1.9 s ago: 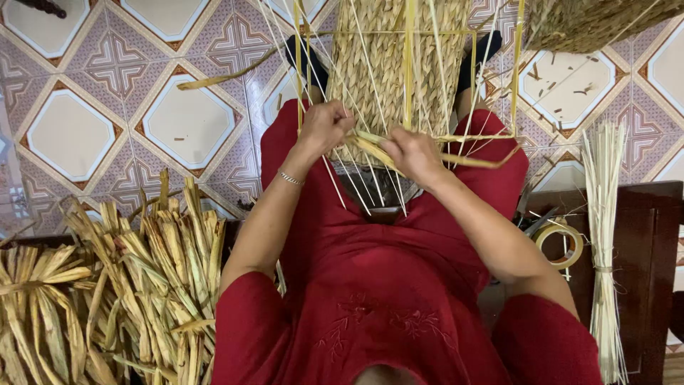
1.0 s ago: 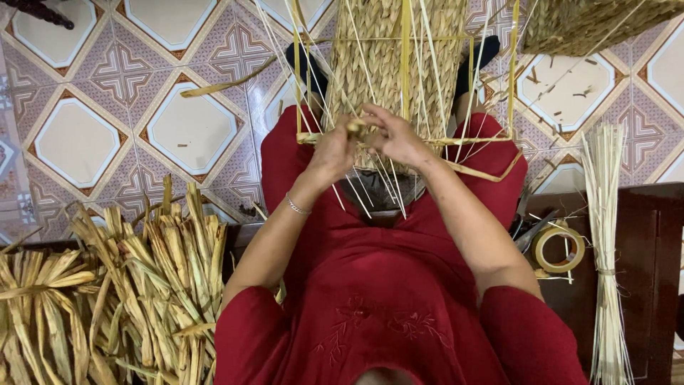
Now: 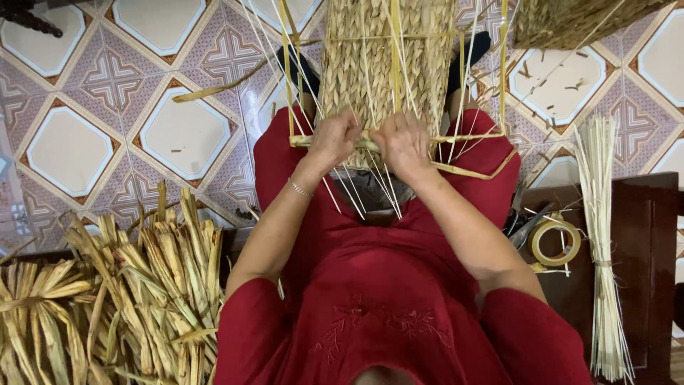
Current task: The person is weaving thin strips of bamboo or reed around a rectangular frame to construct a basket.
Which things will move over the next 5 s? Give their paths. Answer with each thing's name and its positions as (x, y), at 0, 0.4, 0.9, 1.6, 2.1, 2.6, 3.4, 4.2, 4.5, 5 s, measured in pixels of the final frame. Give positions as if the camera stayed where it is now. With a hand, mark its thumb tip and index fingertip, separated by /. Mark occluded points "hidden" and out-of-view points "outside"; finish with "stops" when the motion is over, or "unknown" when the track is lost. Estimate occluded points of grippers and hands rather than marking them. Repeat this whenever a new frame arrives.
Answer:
tan dried reed strip: (445, 167) (457, 177) (470, 125) (441, 108) (479, 103) (454, 135) (457, 171) (474, 180) (482, 181) (468, 177)
left hand: (356, 131)/(356, 129) (349, 125)/(359, 105) (369, 151)/(379, 132) (369, 137)/(375, 139) (383, 152)/(375, 145) (375, 131)/(366, 131) (368, 127)/(383, 126) (378, 124)/(386, 123) (388, 135)/(386, 118) (378, 138)/(382, 136)
right hand: (372, 130)/(389, 130) (390, 155)/(403, 143) (398, 120)/(402, 122) (412, 119)/(414, 94) (401, 104)/(404, 107) (413, 138)/(420, 127) (398, 142)/(404, 146) (405, 125)/(404, 126) (403, 123)/(399, 133) (394, 126)/(395, 134)

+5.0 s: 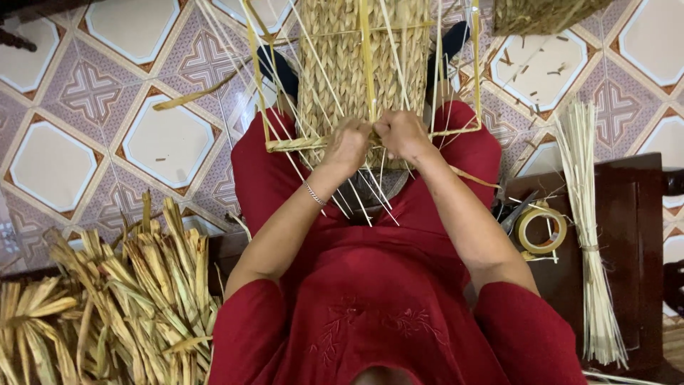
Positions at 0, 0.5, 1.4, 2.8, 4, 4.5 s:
partly woven rectangular basket frame: (366, 64) (350, 72) (325, 84) (347, 66) stops
tan dried reed strip: (455, 171) (431, 143) (412, 139) (447, 156) stops
wide yellow dried reed strip: hidden hidden hidden (354, 203) (379, 224) (383, 229)
large black-handled scissors: (515, 215) hidden hidden hidden (445, 212) (443, 215)
left hand: (363, 137)/(367, 135) (344, 153)/(349, 136) (194, 251)/(182, 252) (376, 141)/(375, 134) (408, 154)/(411, 158) (412, 157)/(416, 166)
right hand: (378, 124)/(380, 132) (375, 129)/(380, 132) (363, 132)/(362, 120) (499, 176)/(497, 177) (424, 244)/(459, 202) (418, 244)/(449, 206)

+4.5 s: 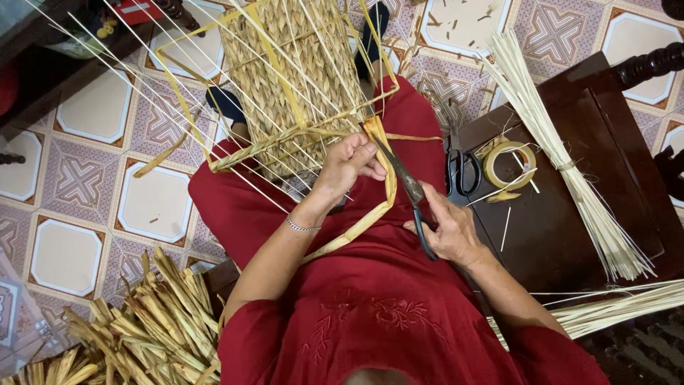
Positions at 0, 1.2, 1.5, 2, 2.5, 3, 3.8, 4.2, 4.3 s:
wide yellow dried reed strip: (366, 220) (338, 210) (334, 212) (361, 168) (353, 169) (245, 187) (243, 215) (226, 193) (231, 207)
large black-handled scissors: (413, 190) (493, 187) (499, 189) (492, 190) stops
left hand: (372, 145)/(379, 151) (374, 144)/(374, 147) (375, 154)/(382, 156) (386, 151)/(393, 143) (362, 165)/(367, 168) (296, 157)/(304, 138) (314, 177)/(307, 173) (296, 168)/(298, 153) (308, 176)/(308, 170)
right hand: (402, 225)/(420, 179) (478, 196)/(503, 183) (484, 207)/(508, 189) (420, 172)/(415, 156) (414, 88)/(397, 97) (374, 149)/(361, 138) (348, 158)/(336, 147) (350, 168)/(347, 169) (348, 160)/(345, 157)

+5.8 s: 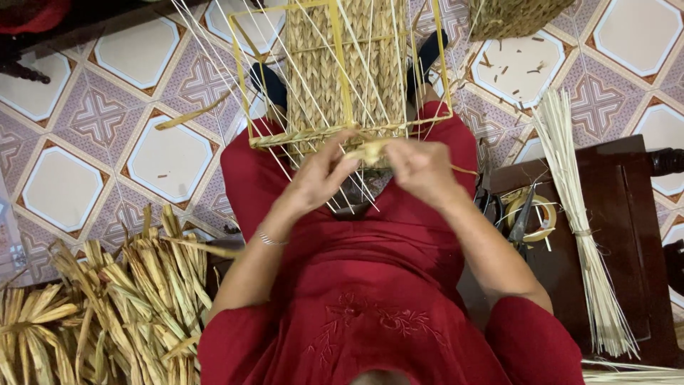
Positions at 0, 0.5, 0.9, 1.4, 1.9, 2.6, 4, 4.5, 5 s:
tan dried reed strip: (457, 169) (457, 169) (457, 169) (457, 169) (457, 169) (457, 169) (457, 169) (457, 169) (384, 163)
wide yellow dried reed strip: (321, 176) (267, 160) (283, 201) (270, 174) (318, 187) (321, 185) (380, 172) (628, 139) (490, 170)
left hand: (353, 159)/(355, 143) (333, 160)/(333, 146) (346, 180)/(345, 187) (336, 155)/(339, 148) (354, 173)/(353, 160) (348, 158)/(358, 152) (357, 193)/(347, 192) (346, 143)/(350, 134) (349, 147)/(356, 143)
right hand: (388, 146)/(384, 147) (383, 172)/(375, 152) (389, 152)/(387, 149) (375, 168)/(374, 158) (376, 162)/(371, 159) (366, 155)/(370, 159) (555, 63)/(538, 59) (615, 23)/(603, 16) (378, 131)/(378, 131)

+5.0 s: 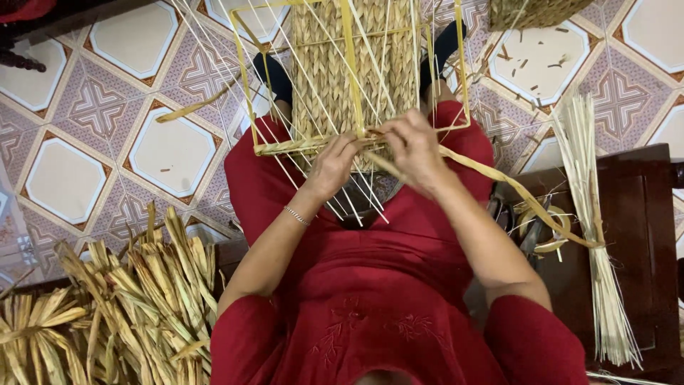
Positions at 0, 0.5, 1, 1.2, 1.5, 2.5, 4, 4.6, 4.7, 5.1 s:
partly woven rectangular basket frame: (356, 71) (354, 74) (357, 76) (356, 77) (357, 77) (350, 73) (341, 91) (318, 97) (320, 97) (342, 82)
tan dried reed strip: (390, 168) (400, 193) (417, 149) (464, 148) (464, 143) (418, 137) hidden hidden hidden (429, 134)
wide yellow dried reed strip: (500, 178) (495, 188) (503, 193) (505, 193) (533, 235) (471, 190) (395, 134) (386, 134) (384, 134) (465, 183)
thin greenish dried reed strip: hidden hidden hidden hidden hidden hidden hidden (130, 316) (130, 301) (201, 286)
left hand: (354, 149)/(362, 145) (357, 141)/(363, 138) (366, 139)/(376, 122) (372, 141)/(378, 121) (380, 132)/(380, 133) (384, 143)/(378, 136) (284, 164)/(279, 152) (142, 301)/(135, 306) (142, 290)/(141, 291) (264, 228)/(264, 219)
right hand: (385, 134)/(385, 134) (369, 141)/(371, 135) (393, 155)/(381, 135) (400, 146)/(387, 128) (397, 147)/(392, 131) (419, 133)/(425, 137) (400, 144)/(391, 136) (396, 147)/(385, 135) (395, 148)/(386, 136) (320, 213)/(303, 198)

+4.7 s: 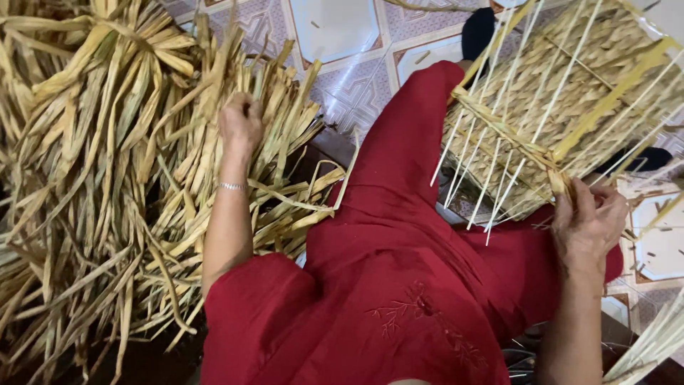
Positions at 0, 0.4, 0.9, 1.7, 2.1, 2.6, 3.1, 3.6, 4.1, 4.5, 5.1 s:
partly woven rectangular basket frame: (556, 105) (593, 112) (593, 112) (613, 116) (622, 120) (609, 117) stops
tan dried reed strip: hidden (597, 222) (597, 222) (580, 236) (604, 259) (600, 253) (617, 264) (615, 280) hidden hidden hidden
wide yellow dried reed strip: (559, 184) (585, 286) (585, 286) (606, 342) (601, 338) (591, 334) (591, 344) (599, 367) (671, 333) (662, 339) (671, 320)
thin greenish dried reed strip: (244, 107) (343, 159) (604, 252) (655, 317) (659, 321) outside (681, 299) outside (681, 308) (597, 260) (628, 301)
left hand: (259, 108)/(257, 108) (435, 166)/(442, 159) (465, 170)/(475, 162) (571, 167)/(577, 158) (569, 183)/(564, 182) (569, 180)/(567, 179) (570, 171)/(587, 165) (576, 186)/(580, 180) (560, 196)/(593, 185) (566, 222)/(580, 205) (582, 191)/(579, 189)
right hand: (566, 205)/(575, 191) (487, 200)/(482, 175) outside (606, 222)/(610, 218) (599, 203)/(604, 209) (576, 191)/(585, 199) (577, 211)/(601, 204) (600, 214)/(616, 201) (623, 250)/(630, 261) (640, 254)/(653, 286) (633, 265)/(630, 283)

